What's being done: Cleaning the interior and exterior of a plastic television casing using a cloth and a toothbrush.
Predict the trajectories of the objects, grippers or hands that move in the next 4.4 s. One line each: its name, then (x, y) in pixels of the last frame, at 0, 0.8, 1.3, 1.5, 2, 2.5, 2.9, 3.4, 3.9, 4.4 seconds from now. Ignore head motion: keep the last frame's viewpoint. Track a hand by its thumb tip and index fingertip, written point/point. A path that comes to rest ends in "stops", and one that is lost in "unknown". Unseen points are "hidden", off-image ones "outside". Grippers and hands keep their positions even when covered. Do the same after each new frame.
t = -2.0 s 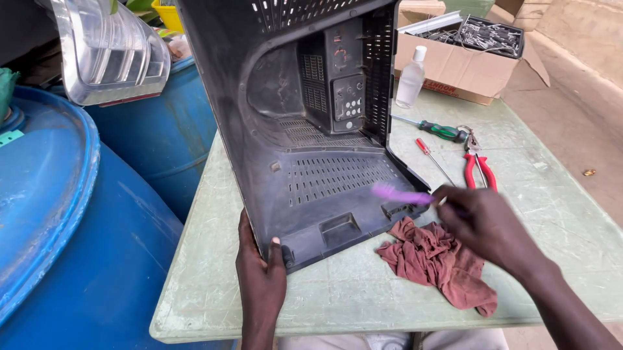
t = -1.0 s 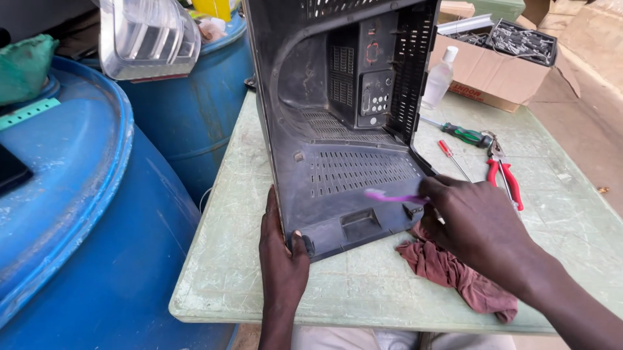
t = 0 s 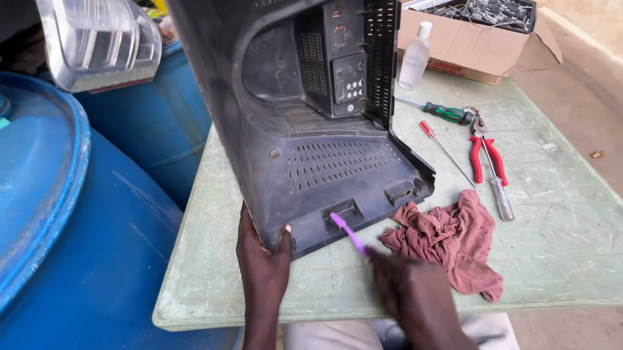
black plastic television casing: (297, 119) (305, 110) (298, 111) (299, 115) (293, 115) (300, 110) (291, 105) (287, 110) stops
purple toothbrush: (356, 242) (383, 238) (384, 238) (379, 231) (390, 196) (396, 217) (448, 211) (446, 214) (413, 196) (411, 192)
left hand: (289, 228)/(249, 194) (285, 229)/(246, 201) (282, 229)/(245, 203) (281, 231)/(245, 201) (276, 238)/(248, 191) (272, 235)/(250, 187) (260, 231)/(240, 200) (216, 209)/(211, 201) (379, 234)/(360, 187) (377, 235)/(360, 186)
right hand: (383, 264)/(375, 244) (399, 257)/(387, 236) (401, 262)/(394, 236) (393, 253)/(388, 233) (398, 234)/(390, 216) (414, 243)/(408, 219) (468, 229)/(468, 216) (478, 220)/(469, 204) (422, 190)/(420, 176) (422, 185)/(421, 178)

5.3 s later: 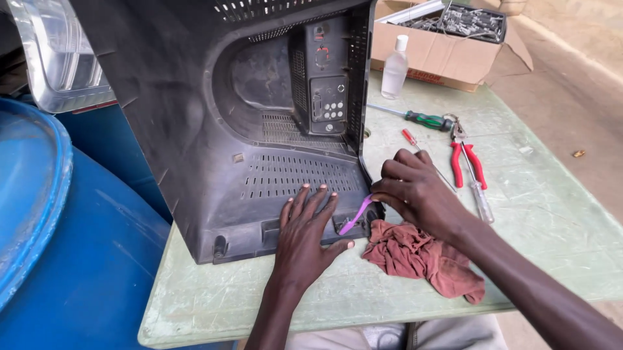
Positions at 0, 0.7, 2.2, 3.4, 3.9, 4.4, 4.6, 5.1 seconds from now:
purple toothbrush: (364, 206) (397, 179) (374, 224) (393, 229) (397, 232) (428, 228) (383, 213) (371, 182)
left hand: (352, 247)/(335, 192) (356, 244)/(331, 191) (368, 232)/(346, 183) (370, 234)/(347, 186) (369, 231)/(346, 183) (372, 228)/(348, 183) (371, 232)/(341, 182) (369, 233)/(338, 184)
right hand: (377, 201)/(377, 191) (399, 187)/(405, 180) (384, 272)/(381, 228) (403, 260)/(394, 233) (415, 270)/(397, 235) (444, 268)/(431, 241) (397, 243)/(384, 215) (377, 210)/(377, 206)

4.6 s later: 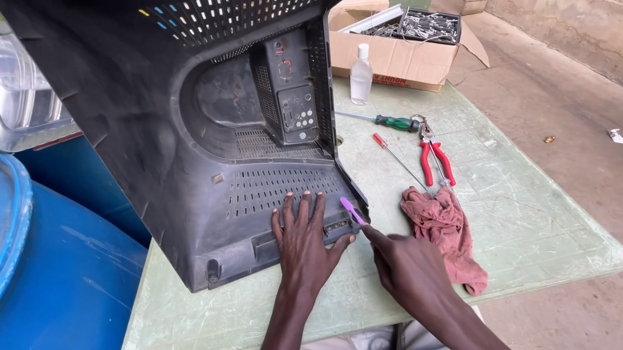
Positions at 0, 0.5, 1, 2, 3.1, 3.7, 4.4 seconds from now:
purple toothbrush: (362, 223) (348, 193) (347, 190) (360, 193) (372, 194) (363, 193) (386, 212)
left hand: (353, 242)/(320, 195) (351, 243)/(316, 198) (352, 243)/(314, 196) (351, 240)/(317, 197) (355, 240)/(323, 198) (358, 244)/(325, 198) (291, 247)/(262, 206)
right hand: (378, 251)/(363, 224) (357, 219)/(357, 215) (360, 216)/(361, 208) (378, 219)/(372, 214) (387, 207)/(372, 196) (380, 208)/(368, 197) (404, 225)/(400, 219)

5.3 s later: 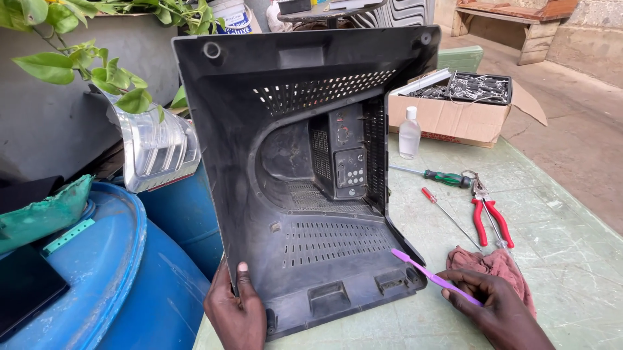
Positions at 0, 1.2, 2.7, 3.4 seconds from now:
black plastic television casing: (292, 190) (358, 135) (301, 185) (301, 190)
purple toothbrush: (435, 278) (601, 112) (473, 243) (361, 307)
left hand: (239, 268)/(236, 251) (238, 244)/(221, 219) (250, 270)/(246, 257) (279, 272)/(265, 253)
right hand: (445, 294)/(445, 283) (598, 126)/(555, 133) (480, 262)/(470, 267) (379, 325)/(366, 295)

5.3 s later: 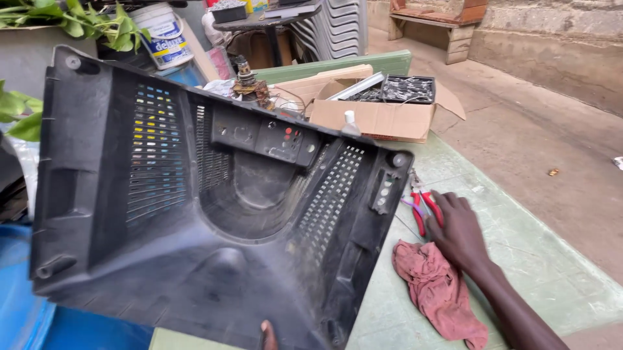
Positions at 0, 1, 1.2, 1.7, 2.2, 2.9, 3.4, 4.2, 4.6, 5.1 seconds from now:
black plastic television casing: (224, 214) (317, 215) (307, 220) (261, 226) (251, 225) (279, 213) (272, 213) (279, 218) stops
purple toothbrush: (419, 209) hidden hidden hidden (411, 229) stops
reddish-pink cloth: (436, 290) (436, 290) (436, 290) (436, 290) (397, 316) (334, 276) (320, 267) (355, 309) (350, 306) (350, 300)
right hand: (435, 217)/(439, 194) (424, 252)/(425, 230) (424, 245)/(423, 233) (363, 183)/(370, 168) (401, 290)/(390, 268) (347, 282)/(333, 275) (354, 253)/(336, 242) (330, 287)/(331, 285) (319, 292)/(316, 284) (319, 285)/(311, 284)

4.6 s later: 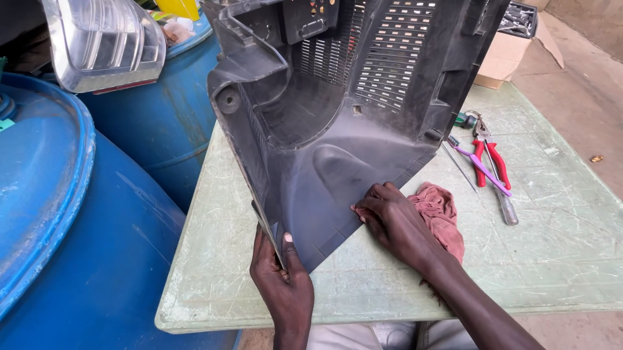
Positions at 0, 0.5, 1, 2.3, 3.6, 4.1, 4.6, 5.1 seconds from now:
reddish-pink cloth: (436, 219) (431, 216) (433, 217) (446, 230) (435, 242) (427, 242) (437, 242) (437, 241)
right hand: (360, 217)/(358, 209) (360, 211)/(351, 208) (358, 216)/(352, 211) (356, 213)/(367, 220) (334, 230)/(352, 235) (333, 220)/(351, 228) (336, 226)/(343, 226) (343, 233)/(346, 238)

